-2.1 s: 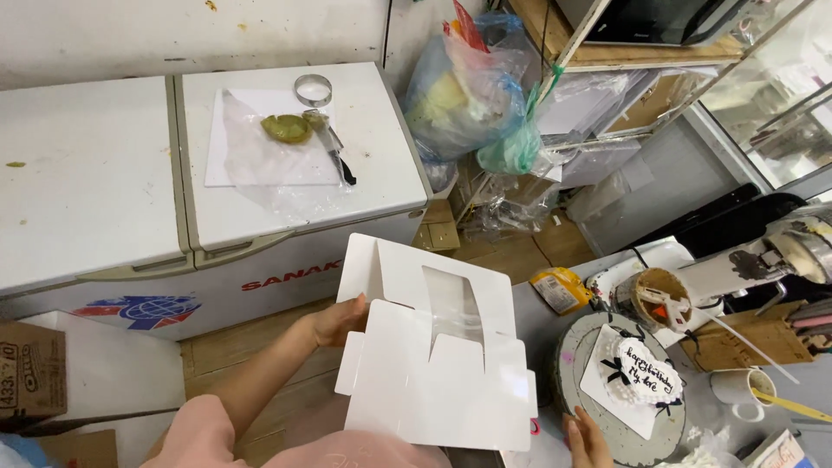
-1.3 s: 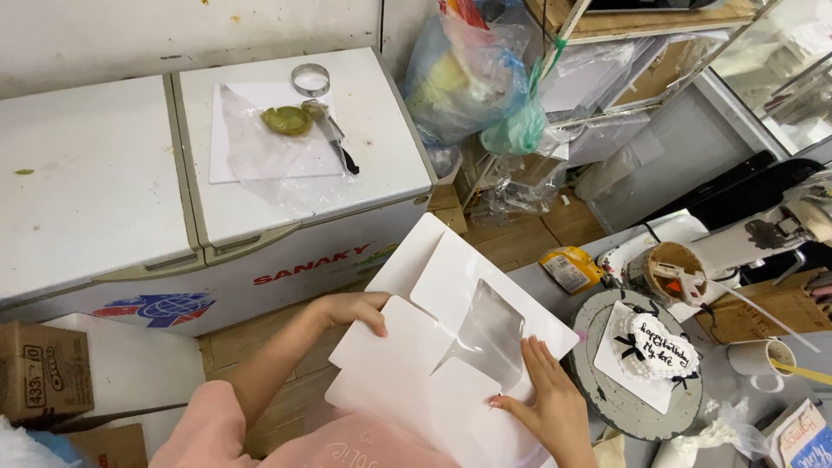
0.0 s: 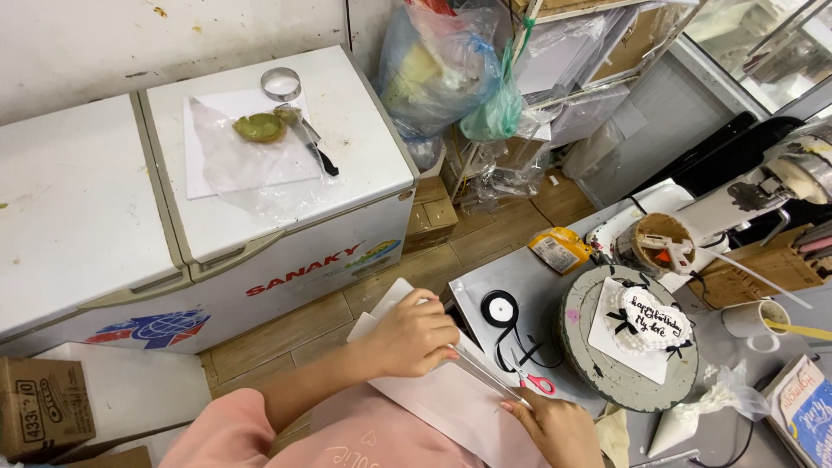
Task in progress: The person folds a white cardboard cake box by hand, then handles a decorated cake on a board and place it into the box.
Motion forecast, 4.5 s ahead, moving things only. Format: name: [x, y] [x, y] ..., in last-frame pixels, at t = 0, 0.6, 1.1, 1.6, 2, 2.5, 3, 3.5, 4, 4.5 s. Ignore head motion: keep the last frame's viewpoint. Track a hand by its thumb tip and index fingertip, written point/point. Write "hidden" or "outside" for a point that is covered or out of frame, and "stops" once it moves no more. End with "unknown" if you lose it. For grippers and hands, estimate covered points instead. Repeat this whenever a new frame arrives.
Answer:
white cardboard cake box: [449, 383] [448, 386] [448, 383] [446, 385] [439, 368] [449, 309] [460, 328] [447, 309] [476, 305] [462, 300]
left hand: [461, 364]/[448, 348] [473, 364]/[467, 356] [485, 371]/[476, 366] [496, 382]/[492, 379] [484, 379]/[487, 343] [387, 294]/[407, 275] [446, 342]/[457, 327] [464, 350]/[476, 335] [405, 301]/[410, 246] [426, 303]/[419, 265]
right hand: [506, 406]/[516, 388] [496, 398]/[508, 381] [492, 397]/[507, 382] [488, 396]/[506, 388] [481, 388]/[495, 367] [495, 367]/[500, 339] [451, 366]/[513, 311] [466, 342]/[518, 306] [518, 317]/[521, 300] [486, 329]/[506, 306]

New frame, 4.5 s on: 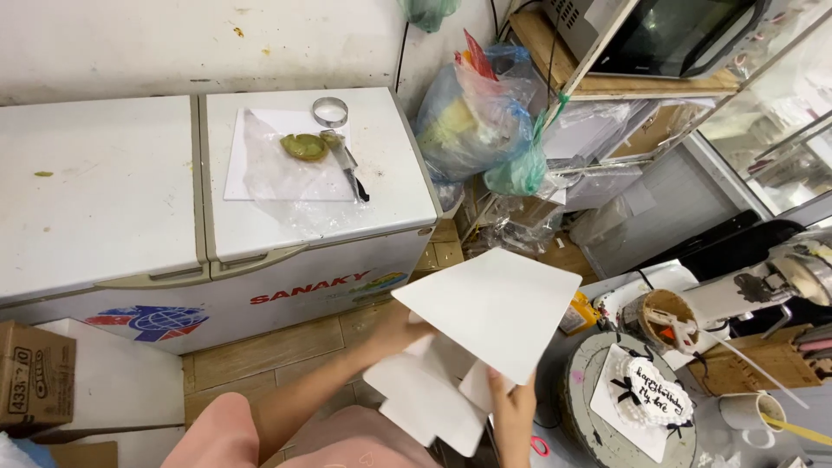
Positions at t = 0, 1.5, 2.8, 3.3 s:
white cardboard cake box: [474, 335] [445, 363] [438, 410] [441, 409]
left hand: [439, 332]/[436, 295] [454, 319]/[443, 294] [422, 399]/[430, 392] [423, 380]/[424, 364]
right hand: [495, 368]/[516, 348] [447, 405]/[478, 372] [439, 414]/[454, 350] [457, 391]/[469, 352]

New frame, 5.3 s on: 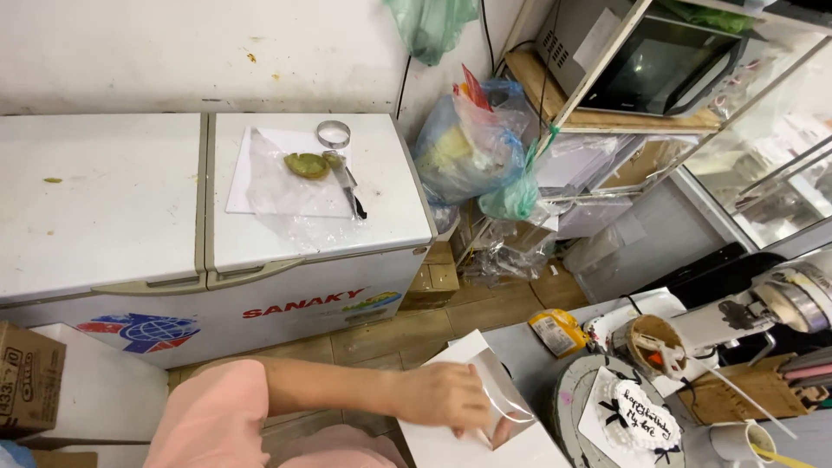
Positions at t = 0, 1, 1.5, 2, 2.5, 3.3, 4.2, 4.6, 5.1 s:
white cardboard cake box: [484, 413] [466, 443] [438, 396] [364, 352] [378, 361] [392, 369] [389, 376] stops
decorated white cake on board: [633, 420] [633, 420] [633, 420] [633, 420] [633, 420] [633, 420] [633, 420] [633, 420] [620, 403]
left hand: [459, 442]/[474, 417] [461, 410]/[466, 380] [446, 367]/[423, 346] [372, 323]/[347, 316] [391, 340]/[368, 330] [406, 353]/[383, 341] [405, 362]/[383, 349] stops

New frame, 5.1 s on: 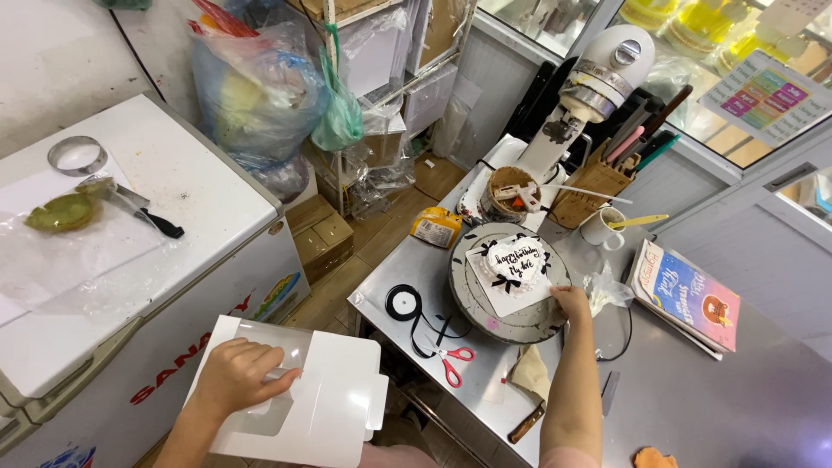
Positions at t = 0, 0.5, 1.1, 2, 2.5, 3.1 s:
white cardboard cake box: [286, 393] [289, 388] [300, 386] [303, 386] [308, 385] [326, 382]
decorated white cake on board: [512, 268] [510, 270] [514, 265] [511, 265] [504, 276] [561, 350]
left hand: [297, 368]/[269, 370] [298, 366]/[271, 371] [308, 367]/[280, 370] [312, 364]/[284, 368] [320, 364]/[292, 367] [339, 358]/[319, 354]
right hand: [549, 288]/[552, 291] [548, 289]/[549, 301] [532, 303]/[544, 317] [523, 304]/[520, 298] [504, 316]/[511, 299] [551, 400]/[561, 379]

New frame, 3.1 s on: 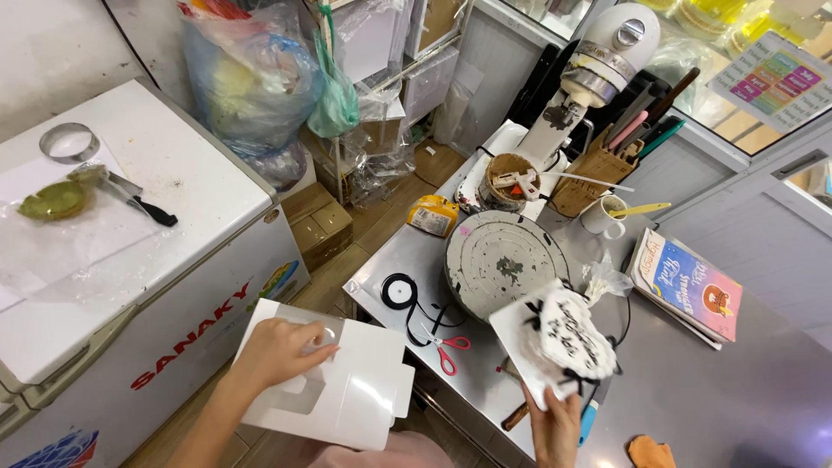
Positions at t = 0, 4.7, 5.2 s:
white cardboard cake box: [322, 374] [607, 267] [566, 253]
left hand: [335, 350]/[315, 346] [609, 291]/[628, 276] [516, 240]/[540, 242]

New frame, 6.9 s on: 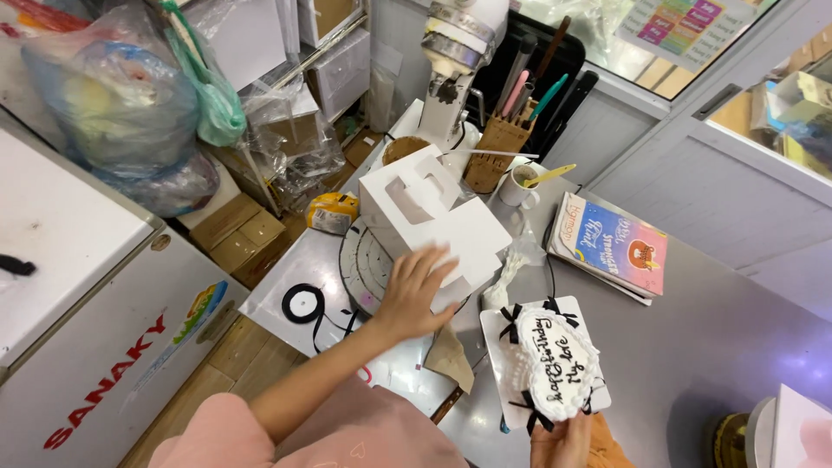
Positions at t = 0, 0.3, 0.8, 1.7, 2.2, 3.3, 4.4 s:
decorated white cake on board: [549, 360] [499, 338] [448, 301] [436, 250] [422, 260] [422, 260] hidden
left hand: [452, 301]/[452, 262] [432, 248]/[432, 221] [427, 224]/[420, 209] [425, 221]/[420, 208] [421, 221]/[418, 205] [382, 236]/[392, 211] [398, 260]/[389, 220]
right hand: [575, 404]/[574, 375] [533, 378]/[530, 361] [480, 334]/[478, 318] [454, 256]/[443, 250] [441, 311]/[443, 328] [453, 277]/[469, 270] [464, 276]/[470, 266]

